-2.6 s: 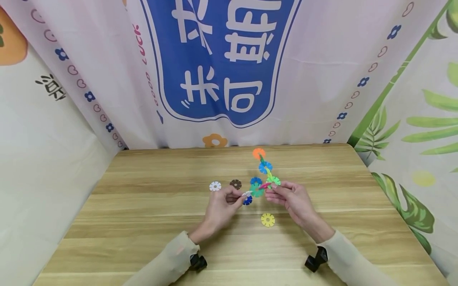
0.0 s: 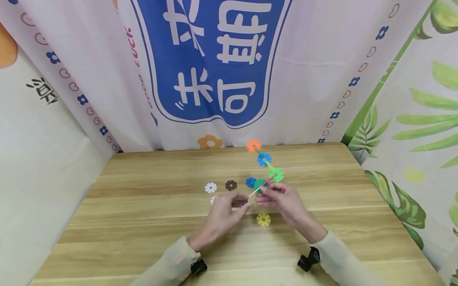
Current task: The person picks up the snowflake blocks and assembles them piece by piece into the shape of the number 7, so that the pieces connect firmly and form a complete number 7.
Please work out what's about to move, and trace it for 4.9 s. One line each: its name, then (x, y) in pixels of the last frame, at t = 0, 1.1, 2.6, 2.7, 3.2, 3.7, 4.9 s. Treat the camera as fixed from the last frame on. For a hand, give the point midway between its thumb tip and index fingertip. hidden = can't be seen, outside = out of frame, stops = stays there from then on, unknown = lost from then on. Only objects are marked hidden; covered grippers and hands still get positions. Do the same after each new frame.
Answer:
multicolored snowflake block chain: (273, 172) (294, 162) (282, 167) (281, 167) (279, 169) stops
white snowflake block: (253, 193) (274, 176) (265, 187) stops
yellow snowflake block: (263, 219) (263, 221) (254, 197) stops
left hand: (244, 204) (259, 221) (245, 197) stops
right hand: (254, 189) (274, 175) (264, 186) (263, 187) stops

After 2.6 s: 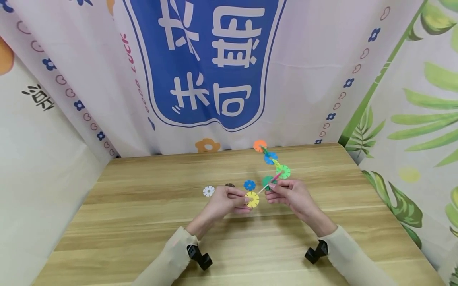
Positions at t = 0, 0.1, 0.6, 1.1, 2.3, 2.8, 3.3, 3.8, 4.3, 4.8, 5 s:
multicolored snowflake block chain: (279, 169) (278, 169) (276, 171) (274, 171) (273, 169) (274, 165) (296, 154) (293, 156) (285, 157) (282, 158) (280, 158)
white snowflake block: (263, 189) (263, 189) (261, 191) (261, 191) (260, 188) (261, 186) (279, 172) (276, 174) (272, 176) (269, 177) (267, 178)
yellow snowflake block: (252, 199) (252, 199) (252, 200) (253, 201) (253, 198) (254, 194) (272, 178) (269, 181) (265, 184) (261, 186) (260, 187)
light blue snowflake block: (249, 185) (249, 185) (249, 185) (249, 185) (249, 185) (249, 185) (250, 185) (250, 187) (253, 191) (250, 196) (249, 199)
left hand: (243, 199) (243, 199) (243, 199) (244, 200) (244, 197) (245, 192) (241, 184) (245, 187) (247, 189) (242, 198) (241, 203)
right hand: (261, 188) (261, 189) (259, 191) (258, 191) (257, 189) (251, 193) (269, 179) (266, 182) (263, 185) (259, 187) (257, 188)

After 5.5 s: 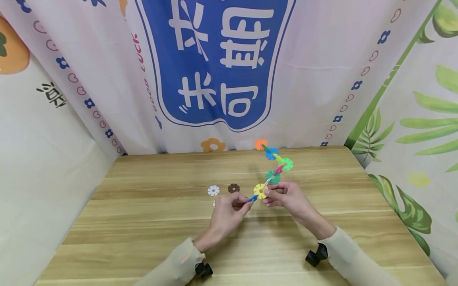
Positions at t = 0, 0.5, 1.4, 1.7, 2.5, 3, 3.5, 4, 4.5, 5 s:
multicolored snowflake block chain: (282, 163) (283, 164) (284, 169) (280, 165) (291, 160) (289, 161) (290, 161) (289, 159) (287, 161) (282, 165)
white snowflake block: (268, 182) (268, 183) (266, 187) (267, 182) (275, 175) (275, 176) (276, 178) (275, 177) (273, 179) (270, 184)
yellow snowflake block: (260, 191) (260, 192) (258, 194) (259, 192) (268, 183) (267, 185) (268, 186) (267, 186) (266, 187) (263, 192)
light blue snowflake block: (253, 199) (252, 200) (252, 199) (253, 198) (261, 190) (260, 191) (261, 193) (260, 194) (259, 195) (259, 200)
dark blue snowflake block: (244, 202) (244, 202) (244, 202) (244, 201) (244, 200) (245, 206) (252, 210) (249, 207) (252, 207) (253, 210)

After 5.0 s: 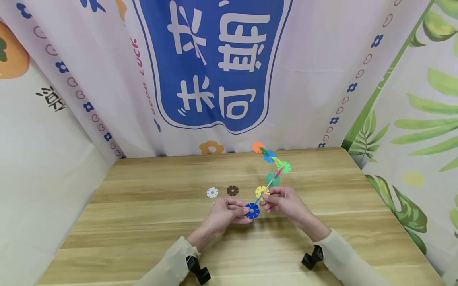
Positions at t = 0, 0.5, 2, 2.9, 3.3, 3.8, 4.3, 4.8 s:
multicolored snowflake block chain: (280, 166) (278, 166) (287, 153) (285, 154) (286, 154) (286, 153) (287, 154) (291, 156)
white snowflake block: (268, 185) (268, 187) (275, 172) stops
yellow snowflake block: (262, 193) (261, 196) (271, 182) stops
light blue snowflake block: (258, 201) (258, 203) (266, 189) stops
dark blue snowflake block: (252, 211) (253, 212) (261, 197) stops
white snowflake block: (213, 192) (213, 192) hidden (213, 195) (218, 194) (243, 203) (252, 206) (256, 205)
left hand: (243, 209) (243, 210) (217, 193) (209, 195) (212, 193) (236, 203) (244, 211) (248, 209)

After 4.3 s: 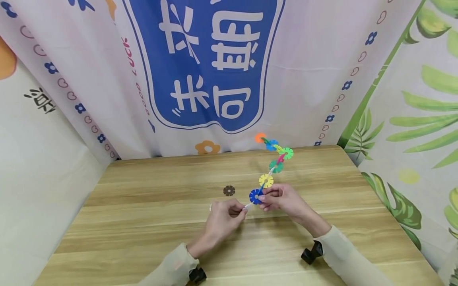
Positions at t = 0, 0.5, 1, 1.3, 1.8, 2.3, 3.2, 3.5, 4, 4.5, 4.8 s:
multicolored snowflake block chain: (283, 153) (286, 155) (288, 156) (291, 158) (290, 155) (289, 151) (288, 150) (287, 151) (289, 150) (288, 149) (285, 151)
white snowflake block: (215, 208) (215, 208) (215, 208) (215, 208) (215, 208) (213, 207) (211, 207) (212, 211) (244, 217) (247, 214) (248, 215)
left hand: (241, 211) (244, 209) (245, 210) (245, 210) (245, 207) (224, 206) (208, 207) (208, 213) (235, 216) (240, 213) (240, 213)

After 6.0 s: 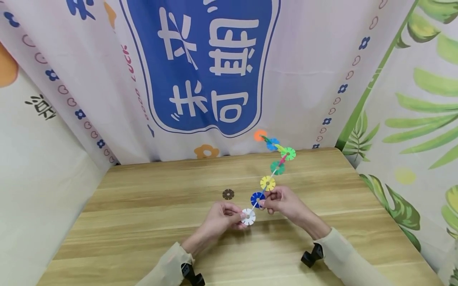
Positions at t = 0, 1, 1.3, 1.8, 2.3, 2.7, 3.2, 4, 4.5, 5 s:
multicolored snowflake block chain: (285, 153) (287, 155) (286, 156) (286, 157) (286, 157) (291, 155) (295, 154) (296, 156) (297, 153) (301, 154)
white snowflake block: (273, 173) (274, 172) (274, 173) (273, 175) (274, 173) (278, 171) (281, 169) stops
yellow snowflake block: (268, 184) (269, 181) (268, 182) (268, 183) (268, 182) (272, 179) (275, 176) stops
light blue snowflake block: (263, 191) (264, 189) (263, 190) (262, 191) (263, 189) (267, 185) (269, 183) stops
dark blue snowflake block: (258, 200) (259, 197) (258, 197) (257, 198) (258, 196) (261, 192) (263, 190) stops
white snowflake block: (253, 207) (253, 204) (252, 204) (252, 205) (252, 204) (255, 200) (257, 196) stops
white snowflake block: (248, 217) (247, 212) (247, 212) (247, 213) (247, 212) (249, 207) (251, 203) stops
brown snowflake block: (228, 194) (228, 194) (228, 193) (229, 198) (233, 199) (238, 206) (241, 211) stops
left hand: (239, 216) (222, 190) (222, 193) (223, 199) (225, 200) (229, 208) (233, 214) (237, 213) stops
right hand: (255, 203) (256, 198) (255, 199) (254, 200) (256, 199) (258, 195) stops

